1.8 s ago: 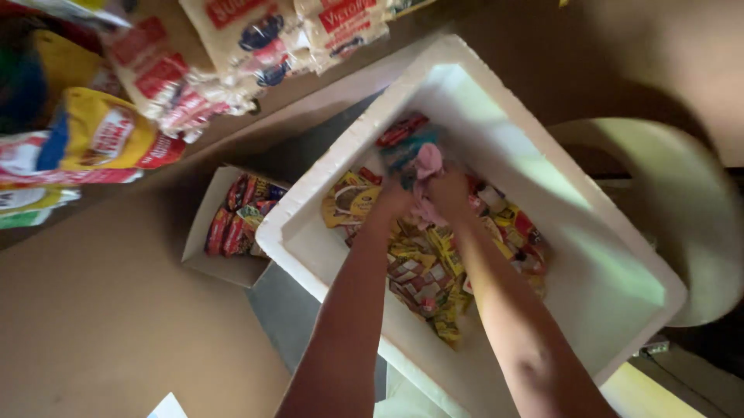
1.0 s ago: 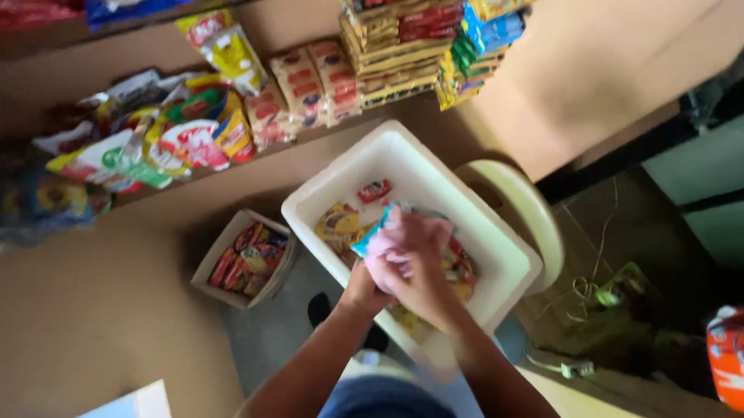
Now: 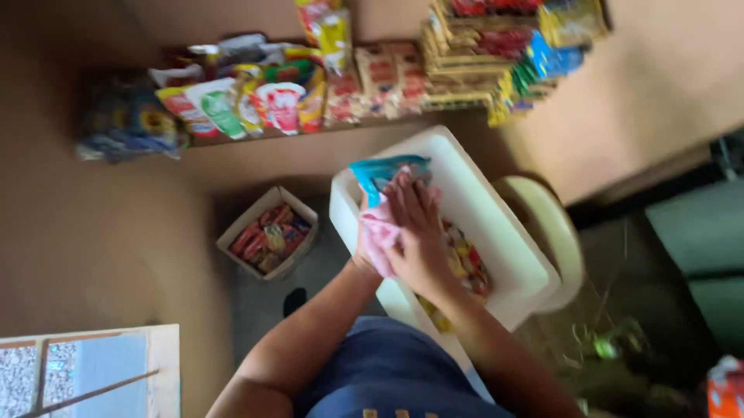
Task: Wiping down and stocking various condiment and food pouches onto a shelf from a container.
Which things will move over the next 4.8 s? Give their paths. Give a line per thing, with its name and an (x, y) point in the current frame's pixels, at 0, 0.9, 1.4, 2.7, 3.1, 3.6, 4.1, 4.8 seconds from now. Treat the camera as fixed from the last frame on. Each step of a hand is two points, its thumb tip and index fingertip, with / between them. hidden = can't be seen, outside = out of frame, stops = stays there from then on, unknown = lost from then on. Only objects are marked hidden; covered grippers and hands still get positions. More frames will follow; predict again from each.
pink cloth: (384, 232) (371, 222) (348, 215) (169, 142) (154, 146) (165, 196) (214, 174) (427, 273)
teal plastic pack: (389, 183) (364, 190) (345, 206) (124, 128) (129, 118) (138, 124) (126, 115) (126, 115)
left hand: (372, 196)/(404, 185) (341, 180)/(365, 164) (333, 191)/(364, 186) (107, 125)/(82, 107) (121, 129)/(112, 106) (140, 121)/(128, 102) (165, 144)/(150, 124) (397, 240)/(397, 222)
right hand: (380, 230)/(393, 190) (384, 224)/(389, 193) (366, 225)/(358, 187) (175, 144)/(170, 134) (157, 161)/(155, 148) (177, 189)/(163, 175) (224, 173)/(218, 164) (430, 267)/(430, 265)

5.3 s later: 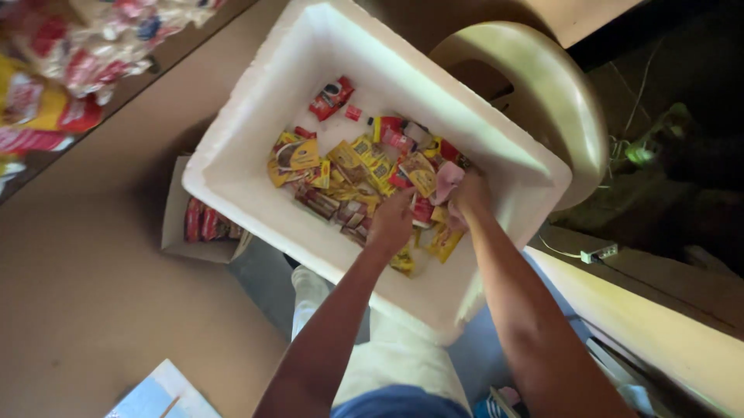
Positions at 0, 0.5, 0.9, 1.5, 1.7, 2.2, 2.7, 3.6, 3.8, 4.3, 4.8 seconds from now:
pink cloth: (448, 186) (438, 187) (498, 199) (339, 278) (359, 286) (297, 343) (308, 377) outside hidden hidden hidden
yellow and red Datu Puti pouch: hidden (428, 182) (386, 215) (309, 307) (303, 343) (199, 304) (149, 362) hidden hidden hidden hidden
left hand: (407, 208)/(414, 188) (411, 205)/(411, 177) (407, 247)/(404, 219) (306, 319)/(335, 279) (299, 366)/(337, 301) (214, 300)/(237, 257) (224, 390)/(205, 311) unknown
right hand: (455, 186)/(467, 169) (463, 184)/(460, 178) (465, 223)/(477, 177) (337, 307)/(332, 241) (342, 286)/(350, 236) (296, 350)/(294, 300) (300, 366)/(284, 338) unknown

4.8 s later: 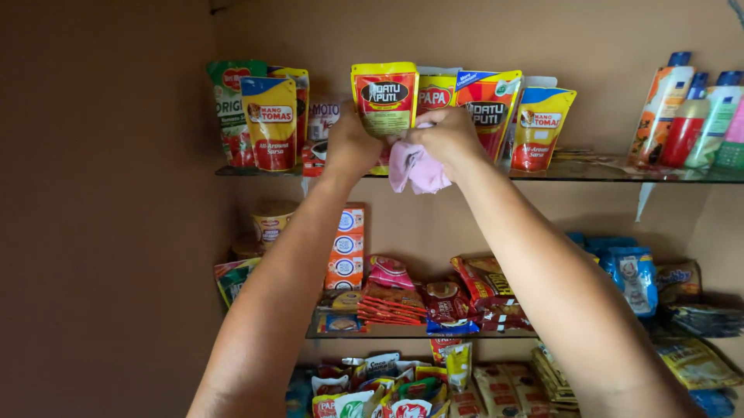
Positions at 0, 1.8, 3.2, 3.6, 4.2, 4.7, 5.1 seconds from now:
pink cloth: (416, 166) (604, 401) outside outside outside outside outside
left hand: (391, 140)/(365, 110) (545, 403)/(535, 377) outside outside outside outside outside
right hand: (410, 139)/(410, 128) (581, 396)/(584, 401) outside outside outside outside outside

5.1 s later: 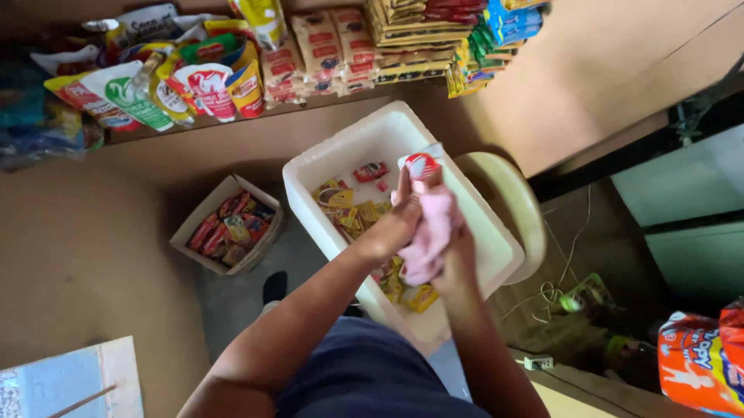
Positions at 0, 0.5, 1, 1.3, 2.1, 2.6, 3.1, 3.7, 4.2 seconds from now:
pink cloth: (430, 232) (432, 241) (443, 207) (458, 203) (419, 227) (422, 222) (440, 213) (457, 192) (431, 132)
white and red Silver Swan soy sauce pouch: (421, 186) (417, 179) (418, 206) (415, 211) (414, 153) (411, 149) (407, 146) (408, 146) (381, 61)
left hand: (417, 197)/(411, 169) (414, 162)/(436, 168) (430, 176)/(443, 167) (439, 186)/(441, 171) (406, 140)/(414, 131) (414, 156)/(420, 150) (420, 170)/(416, 145) (412, 169)/(407, 131) (388, 104)/(377, 49)
right hand: (434, 208)/(426, 184) (476, 201)/(472, 182) (438, 188)/(467, 144) (457, 183)/(466, 158) (415, 211)/(422, 179) (418, 203)/(428, 181) (449, 191)/(451, 186) (452, 178)/(451, 144) (430, 92)/(425, 79)

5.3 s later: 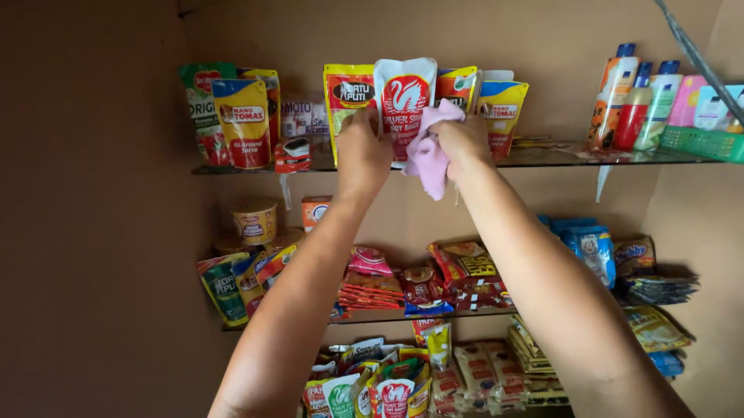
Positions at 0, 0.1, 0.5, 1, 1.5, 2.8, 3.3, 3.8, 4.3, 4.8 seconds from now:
pink cloth: (432, 149) (433, 150) (429, 161) (424, 170) (416, 154) (410, 174) (425, 185) (510, 276) outside outside
white and red Silver Swan soy sauce pouch: (405, 108) (407, 109) (411, 118) (401, 119) (398, 123) (394, 114) (409, 139) (409, 139) hidden hidden
left hand: (392, 134)/(379, 120) (388, 139)/(380, 120) (393, 159)/(381, 124) (382, 165)/(375, 129) (386, 160)/(374, 125) (389, 167)/(379, 124) (387, 174)/(366, 130) (472, 279)/(446, 236) outside outside
right hand: (433, 125)/(434, 113) (433, 129)/(434, 120) (434, 135)/(437, 125) (426, 146)/(430, 140) (422, 156)/(425, 134) (420, 175)/(413, 137) (437, 185)/(428, 153) (519, 273)/(507, 243) outside outside

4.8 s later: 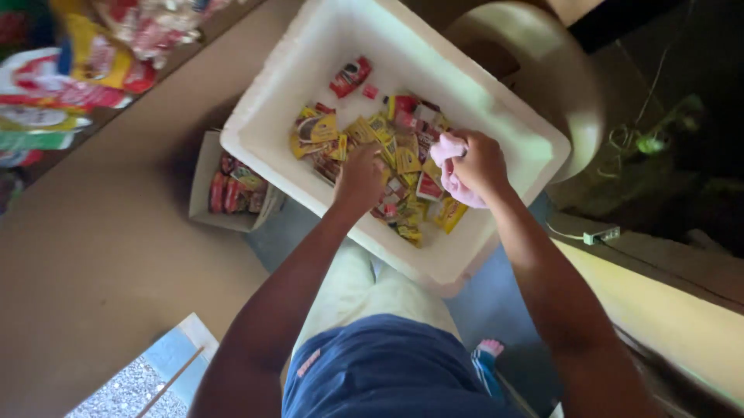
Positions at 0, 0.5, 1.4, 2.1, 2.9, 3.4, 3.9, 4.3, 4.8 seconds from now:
pink cloth: (453, 168) (443, 179) (447, 219) (374, 187) (388, 238) (384, 205) (314, 217) (309, 238) (302, 125)
small orange snack packet: hidden hidden (396, 176) (370, 222) (337, 234) (329, 223) (254, 227) (235, 192) (17, 14)
left hand: (380, 166)/(380, 148) (415, 191)/(418, 183) (381, 161)/(403, 156) (371, 208)/(394, 204) (346, 255)/(342, 227) (299, 219)/(314, 207) (222, 205)/(248, 190) (213, 168)/(233, 162) outside
right hand: (455, 152)/(447, 139) (452, 171)/(457, 158) (441, 199)/(433, 184) (380, 183)/(379, 161) (392, 235)/(377, 206) (367, 201)/(371, 175) (288, 207)/(298, 191) (285, 183)/(302, 157) (239, 111)/(257, 82)

